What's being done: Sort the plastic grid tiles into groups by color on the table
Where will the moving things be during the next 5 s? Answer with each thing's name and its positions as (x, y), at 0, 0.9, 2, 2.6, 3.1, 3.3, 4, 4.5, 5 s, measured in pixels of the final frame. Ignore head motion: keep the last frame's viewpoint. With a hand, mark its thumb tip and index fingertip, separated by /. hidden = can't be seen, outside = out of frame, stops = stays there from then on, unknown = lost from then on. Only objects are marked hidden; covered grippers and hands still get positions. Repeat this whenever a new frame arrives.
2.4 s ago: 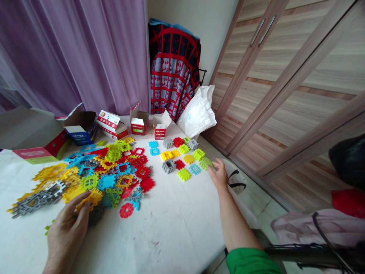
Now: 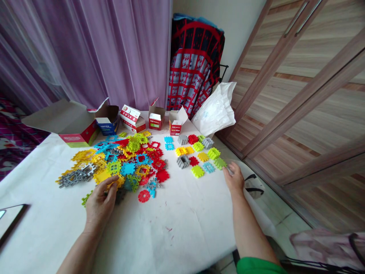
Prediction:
red open-frame tile: (160, 164) (160, 164) (158, 166) (156, 166) (161, 142) (161, 142) (161, 144) (155, 145) (155, 145)
right hand: (224, 167)/(230, 162) (221, 167)/(223, 161) (157, 172)/(156, 162) (158, 164)/(157, 156) (162, 164)/(157, 161) (165, 151)/(161, 149) (162, 149)/(164, 141) (159, 155)/(160, 143) (162, 168)/(163, 162)

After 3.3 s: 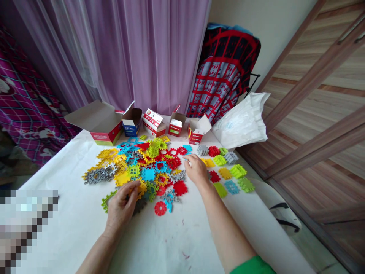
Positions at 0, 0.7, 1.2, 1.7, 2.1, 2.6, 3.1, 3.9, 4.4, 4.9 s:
red open-frame tile: (182, 151) (180, 152) (173, 152) stops
red window tile: (179, 175) (179, 175) (179, 175) (178, 177) (178, 180) (179, 179) (217, 148) stops
right hand: (186, 161)/(181, 158) (181, 157)/(183, 149) (178, 164)/(181, 152) (181, 178)/(182, 173) (174, 185)/(181, 176) (178, 185)/(183, 173) (217, 150)/(223, 142) (214, 152)/(218, 142) stops

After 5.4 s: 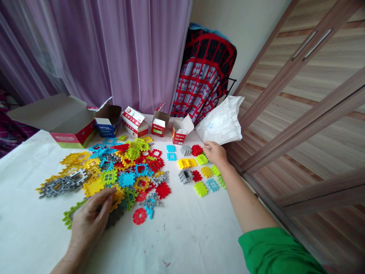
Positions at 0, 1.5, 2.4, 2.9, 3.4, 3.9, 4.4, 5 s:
left hand: (112, 197)/(115, 191) (112, 199)/(113, 192) (112, 198)/(114, 192) (110, 200)/(114, 193) (117, 201)/(121, 196) (115, 200)/(117, 194) (117, 201)/(118, 191) (110, 203)/(114, 192)
right hand: (204, 147)/(203, 144) (205, 153)/(202, 146) (177, 193)/(169, 191) (174, 196)/(167, 192) (174, 196)/(167, 194) (174, 198)/(167, 196) (191, 182)/(185, 179) (194, 152)/(191, 145)

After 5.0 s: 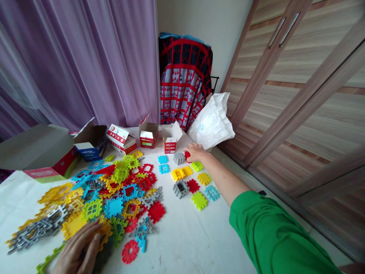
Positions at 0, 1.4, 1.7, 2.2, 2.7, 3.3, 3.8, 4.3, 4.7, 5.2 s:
solid red square tile: (156, 212) (156, 212) (156, 212) (154, 212) (165, 204) (168, 206) (168, 204) (179, 214) (194, 185) (193, 187)
left hand: (95, 242)/(100, 226) (99, 243)/(105, 232) (96, 252)/(102, 241) (94, 258)/(101, 246) (93, 258)/(100, 246) (94, 258)/(99, 247) (95, 259)/(101, 247) (91, 262)/(97, 246) (91, 260)/(97, 245) (94, 261)/(98, 246)
right hand: (188, 160)/(184, 153) (171, 217)/(164, 215) (167, 222)/(161, 218) (155, 223)/(156, 216) (172, 216)/(167, 212) (173, 219)/(171, 210) (168, 215)/(171, 208) (187, 221)/(185, 209) (199, 190)/(195, 179) (198, 194)/(191, 183)

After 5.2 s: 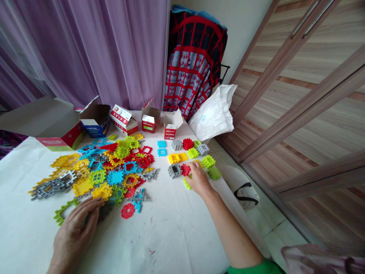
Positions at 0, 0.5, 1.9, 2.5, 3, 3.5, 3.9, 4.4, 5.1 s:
solid red square tile: (186, 170) (190, 167) (186, 167) (191, 164) (186, 167) stops
right hand: (189, 176)/(185, 167) (190, 173)/(190, 165) (187, 172)/(190, 165) (190, 169)/(192, 162) (187, 173)/(188, 166) (186, 172)/(188, 164) (184, 171)/(188, 163) (186, 171)/(188, 165) (196, 161)/(194, 158)

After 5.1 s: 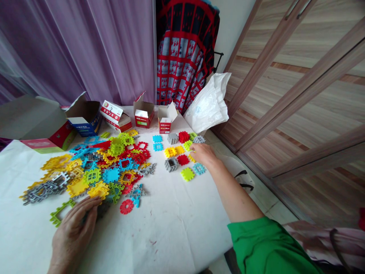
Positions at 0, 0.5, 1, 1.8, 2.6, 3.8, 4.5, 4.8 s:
left hand: (96, 211)/(99, 202) (95, 211)/(99, 203) (96, 211)/(100, 202) (96, 212)/(99, 203) (96, 211)/(99, 202) (99, 211)/(106, 205) (109, 191)/(114, 187) (104, 192)/(109, 188)
right hand: (192, 153)/(190, 151) (190, 161)/(183, 157) (190, 160)/(182, 157) (189, 161)/(182, 157) (162, 195)/(156, 197) (145, 188)/(141, 188) (137, 173)/(133, 167) (126, 173)/(122, 165)

